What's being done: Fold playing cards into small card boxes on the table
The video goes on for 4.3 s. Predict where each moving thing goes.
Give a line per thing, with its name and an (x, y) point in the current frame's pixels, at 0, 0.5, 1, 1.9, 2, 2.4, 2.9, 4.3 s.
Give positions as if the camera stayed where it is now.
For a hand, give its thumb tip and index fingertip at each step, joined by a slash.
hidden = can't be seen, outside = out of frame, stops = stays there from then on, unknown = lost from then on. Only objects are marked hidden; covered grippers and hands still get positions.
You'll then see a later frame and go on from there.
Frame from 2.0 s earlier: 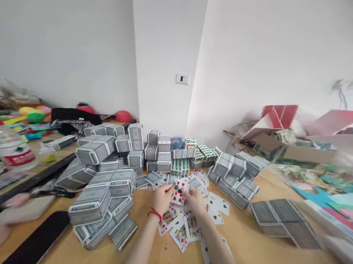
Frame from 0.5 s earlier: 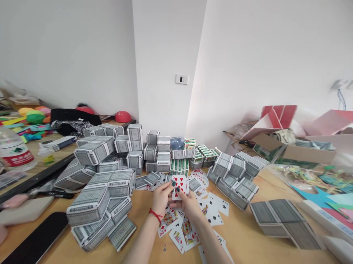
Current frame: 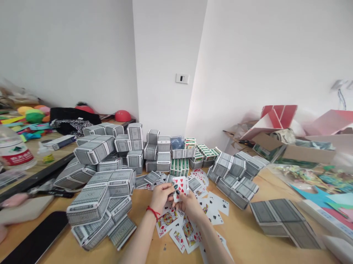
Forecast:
left hand: (178, 188)/(174, 193) (176, 189)/(173, 194) (174, 187)/(173, 193) (171, 184)/(169, 189) (171, 184)/(169, 188) (174, 184)/(172, 189) (174, 186)/(174, 184) (174, 189)/(171, 194)
right hand: (176, 191)/(173, 197) (173, 193)/(172, 200) (173, 194)/(173, 205) (171, 193)/(170, 202) (170, 193)/(172, 202) (172, 192)/(172, 200) (184, 185)/(182, 188) (185, 186)/(181, 186)

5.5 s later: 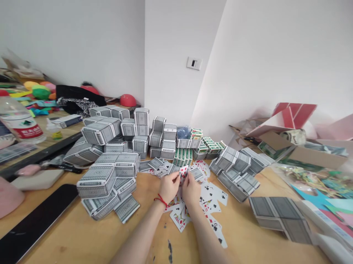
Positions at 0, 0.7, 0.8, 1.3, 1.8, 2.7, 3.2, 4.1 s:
red hearts playing cards with grey backs: (183, 172) (182, 177) (181, 177) (181, 178) (178, 179) (178, 179) (180, 183) (177, 183)
left hand: (180, 177)/(183, 180) (179, 176)/(178, 179) (179, 177)/(177, 180) (179, 177)/(176, 181) (174, 174)/(172, 180) (175, 174)/(179, 172) (175, 174)/(178, 177) (179, 175)/(175, 178)

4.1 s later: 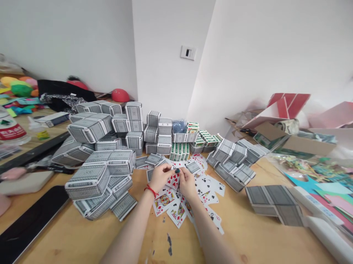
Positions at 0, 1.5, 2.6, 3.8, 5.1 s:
left hand: (176, 170)/(173, 174) (170, 167)/(170, 164) (175, 171)/(176, 168) stops
right hand: (179, 170)/(176, 174) (182, 169)/(180, 172) (184, 169)/(184, 175) (182, 171)/(182, 169) (176, 171)/(176, 179)

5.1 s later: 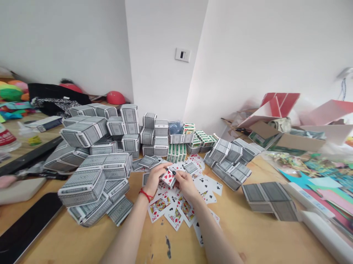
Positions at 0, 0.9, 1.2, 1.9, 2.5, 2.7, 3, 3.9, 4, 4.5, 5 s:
red hearts playing cards with grey backs: (169, 177) (169, 177) (173, 174) (178, 175) (180, 175) (180, 175) (177, 173) (178, 172) (178, 172) (176, 172) (175, 170)
left hand: (168, 171)/(173, 167) (168, 167)/(170, 169) (167, 169)/(172, 165) (172, 170)/(176, 167) (173, 171)/(176, 169) (174, 173)/(174, 171) (170, 168)/(169, 168) (174, 180)/(178, 163) stops
right hand: (174, 173)/(174, 180) (174, 172)/(173, 175) (174, 173)/(174, 168) (181, 169)/(177, 170) (184, 165)/(175, 171) (182, 166)/(175, 173) (182, 166)/(172, 172) (184, 167)/(183, 162) (183, 167)/(183, 162) (179, 169)/(179, 164) (177, 171)/(178, 165)

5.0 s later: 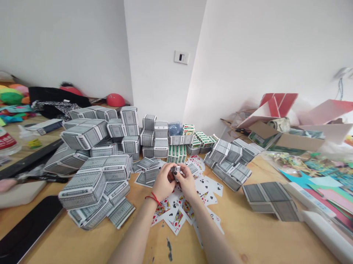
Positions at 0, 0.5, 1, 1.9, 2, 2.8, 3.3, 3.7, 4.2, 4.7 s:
left hand: (173, 180)/(179, 167) (174, 181)/(178, 168) (174, 182)/(180, 167) (172, 175)/(173, 172) (173, 175)/(173, 169) (179, 181)/(178, 165) stops
right hand: (177, 172)/(178, 166) (179, 172)/(177, 166) (178, 172)/(176, 171) (174, 178)/(178, 165) (176, 175)/(179, 165) (184, 173)/(183, 161) (184, 173)/(183, 160) (184, 172)/(184, 161) (184, 170)/(183, 161) (182, 171)/(178, 163)

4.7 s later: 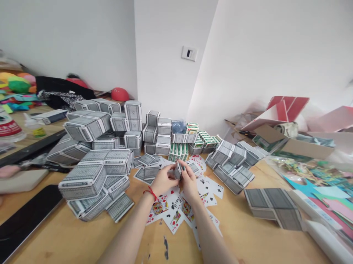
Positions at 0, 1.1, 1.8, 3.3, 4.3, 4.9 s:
left hand: (179, 182)/(179, 166) (170, 175)/(175, 161) (171, 177)/(178, 162) (165, 171)/(169, 164) (168, 176)/(167, 164) (163, 163)/(164, 162)
right hand: (183, 170)/(180, 162) (179, 171)/(175, 168) (180, 171)/(179, 166) (193, 170)/(199, 164) (181, 175)/(180, 167) (177, 172)/(176, 173)

